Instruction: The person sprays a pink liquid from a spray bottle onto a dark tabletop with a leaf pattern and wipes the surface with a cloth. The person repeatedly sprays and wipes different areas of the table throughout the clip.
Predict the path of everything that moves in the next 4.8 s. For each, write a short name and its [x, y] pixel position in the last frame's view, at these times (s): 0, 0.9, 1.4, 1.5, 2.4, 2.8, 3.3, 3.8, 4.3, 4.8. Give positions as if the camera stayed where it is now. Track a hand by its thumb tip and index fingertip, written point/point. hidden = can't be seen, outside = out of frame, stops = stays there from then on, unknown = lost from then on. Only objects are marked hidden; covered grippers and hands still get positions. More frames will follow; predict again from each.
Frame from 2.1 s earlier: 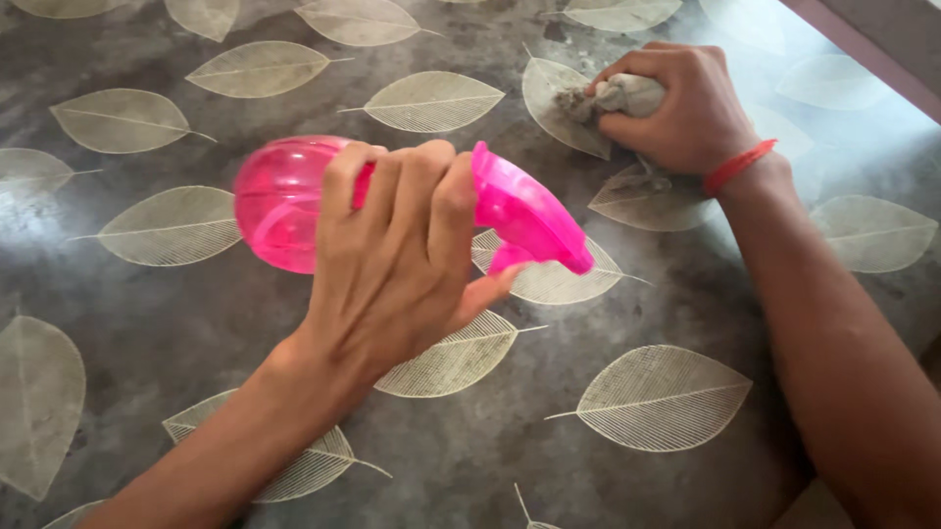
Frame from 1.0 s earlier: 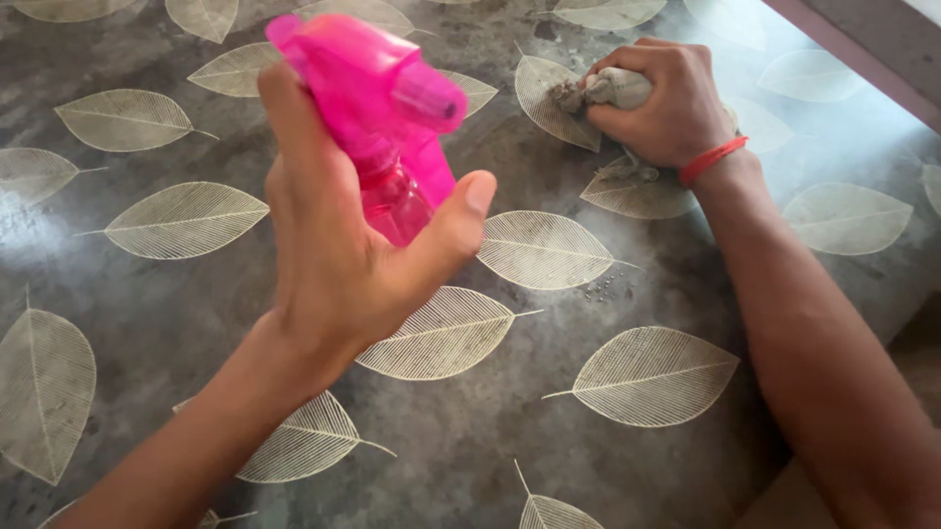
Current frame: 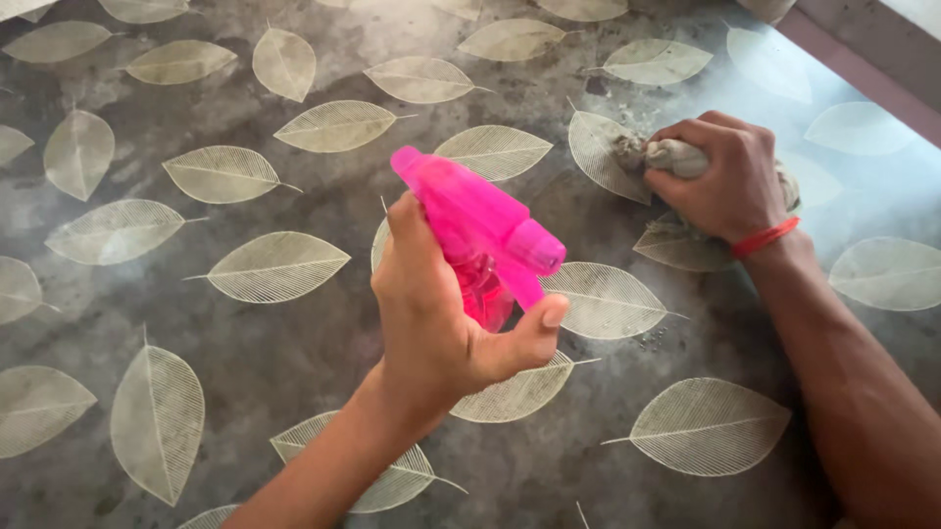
pink spray bottle: [473, 250] [466, 245] [451, 245] [454, 246] [462, 246] [457, 243] [462, 243] [463, 239] [456, 239] [451, 251]
grey cleaning cloth: [679, 162] [667, 160] [647, 179] [646, 225] [651, 386] [613, 365] [615, 438] [640, 245] [648, 137] [601, 161]
left hand: [565, 295]/[456, 197] [554, 299]/[452, 204] [545, 304]/[437, 203] [548, 300]/[437, 198] [552, 303]/[442, 190] [549, 304]/[443, 189] [548, 320]/[441, 187] [554, 307]/[443, 183] [544, 302]/[436, 185] [545, 303]/[433, 198]
right hand: [651, 171]/[653, 139] [640, 165]/[645, 137] [620, 194]/[621, 163] [619, 238]/[615, 206] [617, 388]/[596, 357] [580, 360]/[560, 339] [606, 493]/[554, 455] [611, 265]/[597, 234] [621, 148]/[626, 123] [573, 174]/[569, 150]

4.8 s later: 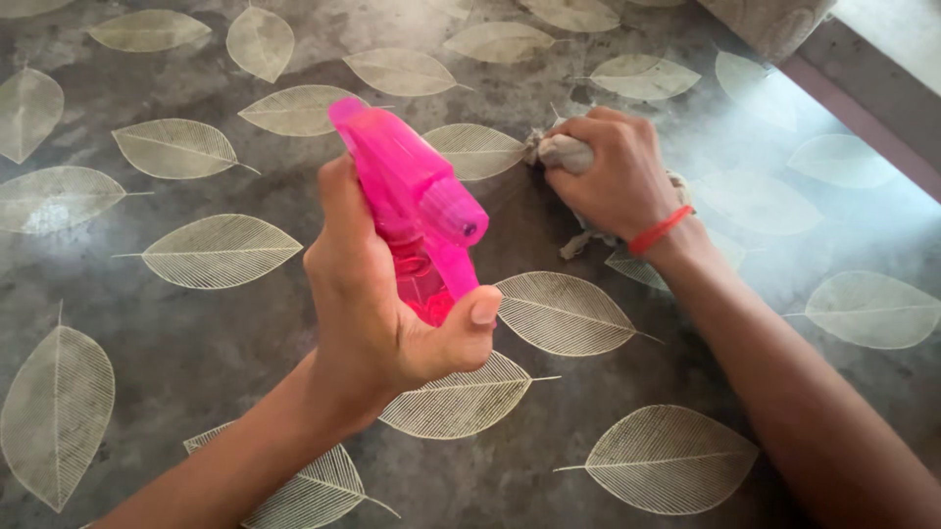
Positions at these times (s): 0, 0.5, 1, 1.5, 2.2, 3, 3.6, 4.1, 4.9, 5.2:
pink spray bottle: [412, 228] [433, 210] [308, 170] [323, 157] [370, 182] [367, 181] [367, 177] [363, 185] [363, 191] [371, 183]
grey cleaning cloth: [573, 159] [577, 167] [541, 256] [529, 233] [530, 246] [531, 205] [566, 185] [553, 198] [531, 219] [571, 167]
left hand: [505, 287]/[396, 173] [529, 252]/[428, 154] [364, 146]/[280, 86] [377, 164]/[304, 88] [413, 196]/[373, 147] [406, 200]/[369, 168] [408, 201]/[373, 164] [403, 207]/[370, 164] [402, 212]/[370, 167] [409, 207]/[375, 165]
right hand: [545, 170]/[542, 146] [551, 184]/[548, 154] [514, 268]/[503, 241] [505, 234]/[497, 216] [504, 251]/[493, 229] [505, 212]/[501, 188] [543, 195]/[545, 162] [532, 220]/[523, 160] [471, 258]/[487, 234] [522, 181]/[537, 144]

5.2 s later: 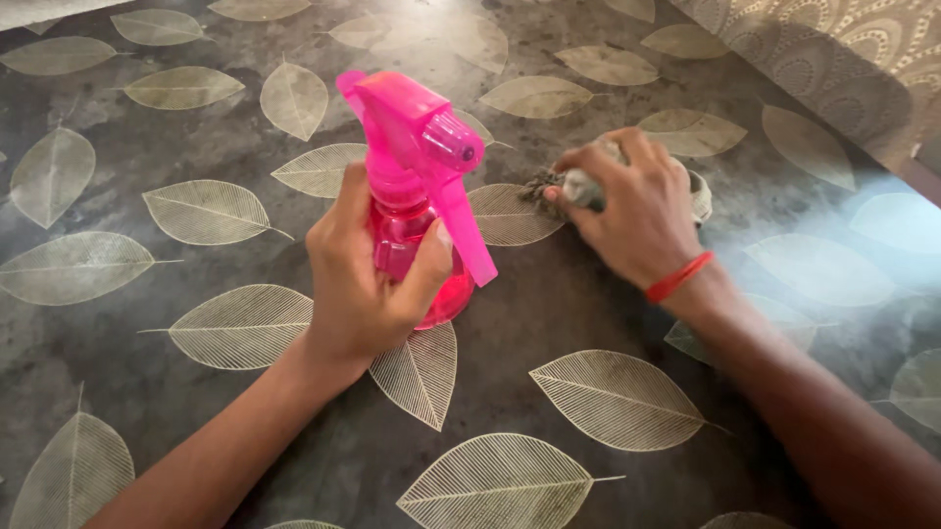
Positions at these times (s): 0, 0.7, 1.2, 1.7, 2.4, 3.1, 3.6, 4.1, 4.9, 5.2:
pink spray bottle: [409, 201] [403, 203] [396, 201] [389, 203] [369, 195] [380, 198] [374, 190] [377, 180] [392, 170] [391, 185]
grey cleaning cloth: [591, 188] [597, 193] [597, 198] [687, 327] [648, 164] [670, 297] [694, 257] [672, 157] [612, 122] [608, 147]
left hand: [442, 223]/[413, 185] [439, 223]/[409, 186] [430, 226]/[399, 183] [426, 218]/[396, 177] [418, 222]/[336, 112] [437, 212]/[349, 121] [436, 210]/[349, 114] [438, 211]/[347, 106] [448, 217]/[363, 104] [442, 228]/[356, 113]
right hand: [543, 201]/[558, 166] [559, 198]/[570, 185] [552, 214]/[557, 199] [633, 345]/[636, 323] [602, 173]/[623, 162] [642, 303]/[639, 275] [667, 257]/[677, 237] [648, 147]/[678, 124] [588, 114]/[610, 93] [573, 150]/[582, 127]

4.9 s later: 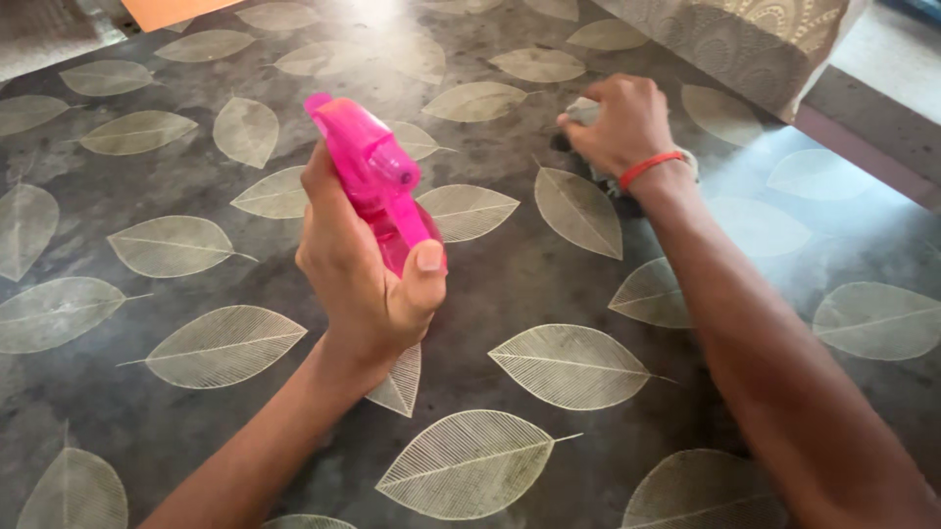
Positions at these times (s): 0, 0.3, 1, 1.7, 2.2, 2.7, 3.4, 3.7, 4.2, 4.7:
pink spray bottle: [379, 198] [379, 212] [382, 221] [407, 226] [395, 205] [462, 232] [488, 264] [497, 276] [480, 225] [386, 203]
grey cleaning cloth: [588, 125] [586, 150] [628, 317] [680, 217] [695, 133] [687, 181] [706, 175] [688, 175] [690, 181] [681, 195]
left hand: [435, 239]/[346, 137] [431, 250]/[340, 146] [449, 264]/[337, 158] [497, 282]/[374, 176] [475, 257]/[364, 165] [535, 302]/[440, 199] [570, 302]/[566, 201] [556, 273]/[595, 222] [552, 275]/[485, 184] [460, 229]/[349, 141]
right hand: [565, 119]/[584, 97] [553, 156]/[560, 133] [611, 346]/[586, 322] [649, 226]/[647, 208] [670, 142]/[690, 122] [660, 189]/[661, 171] [703, 142]/[687, 136] [686, 139]/[671, 134] [676, 147]/[664, 142] [650, 174]/[643, 166]

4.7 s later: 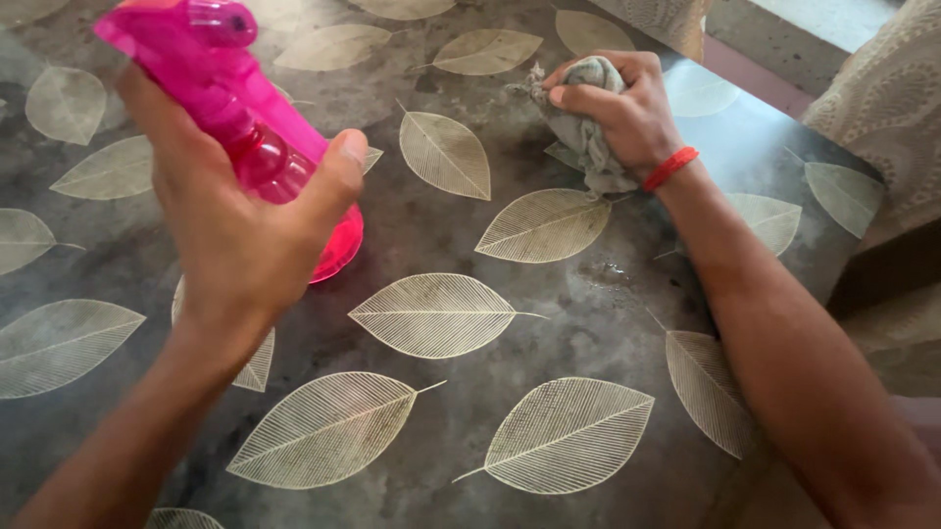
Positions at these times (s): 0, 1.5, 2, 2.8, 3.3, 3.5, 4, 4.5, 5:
pink spray bottle: [247, 135] [268, 126] [267, 128] [272, 128] [272, 132] [274, 132] [274, 130] [265, 127] [254, 134]
grey cleaning cloth: [591, 121] [634, 199] [595, 218] [501, 312] [480, 251] [476, 255] [490, 206] [557, 142] [551, 155]
left hand: [344, 163]/[183, 60] [393, 158]/[207, 71] [394, 158]/[203, 71] [402, 160]/[212, 75] [400, 159]/[210, 76] [398, 163]/[210, 77] [404, 165]/[218, 78] [402, 165]/[205, 72] [390, 162]/[193, 78]
right hand: [558, 100]/[551, 93] [595, 205]/[594, 187] [562, 222]/[557, 205] [435, 335]/[429, 309] [404, 268]/[399, 232] [405, 277]/[396, 251] [449, 224]/[447, 199] [528, 143]/[540, 114] [526, 156]/[532, 127]

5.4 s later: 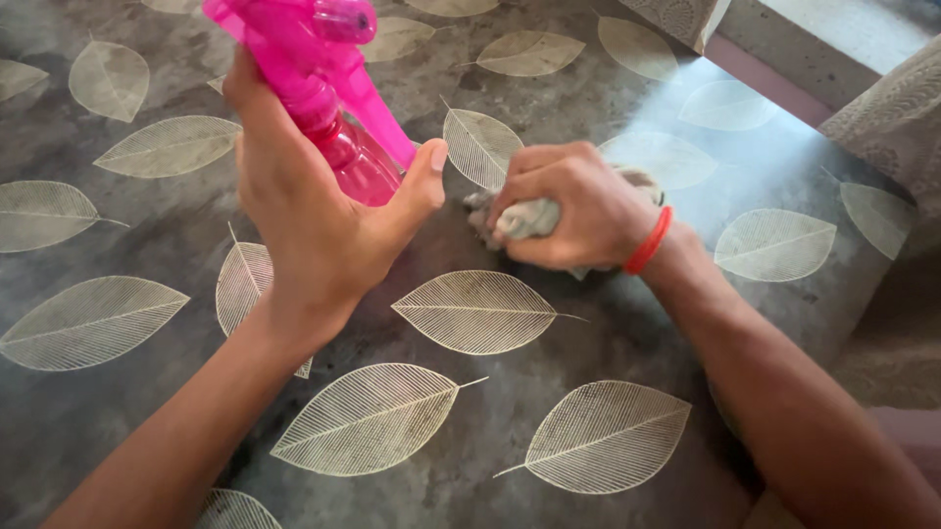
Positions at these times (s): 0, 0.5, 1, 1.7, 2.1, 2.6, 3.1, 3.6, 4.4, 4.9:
grey cleaning cloth: [537, 219] [566, 158] [587, 152] [553, 187] [540, 196] [516, 202] [658, 122] [638, 86] [601, 68] [572, 101]
right hand: [513, 237]/[495, 220] [531, 174]/[528, 149] [556, 163]/[558, 139] [528, 197]/[521, 170] [515, 210]/[504, 187] [489, 210]/[482, 188] [645, 112]/[664, 102] [626, 65]/[647, 54] [570, 59]/[588, 42] [530, 104]/[545, 83]

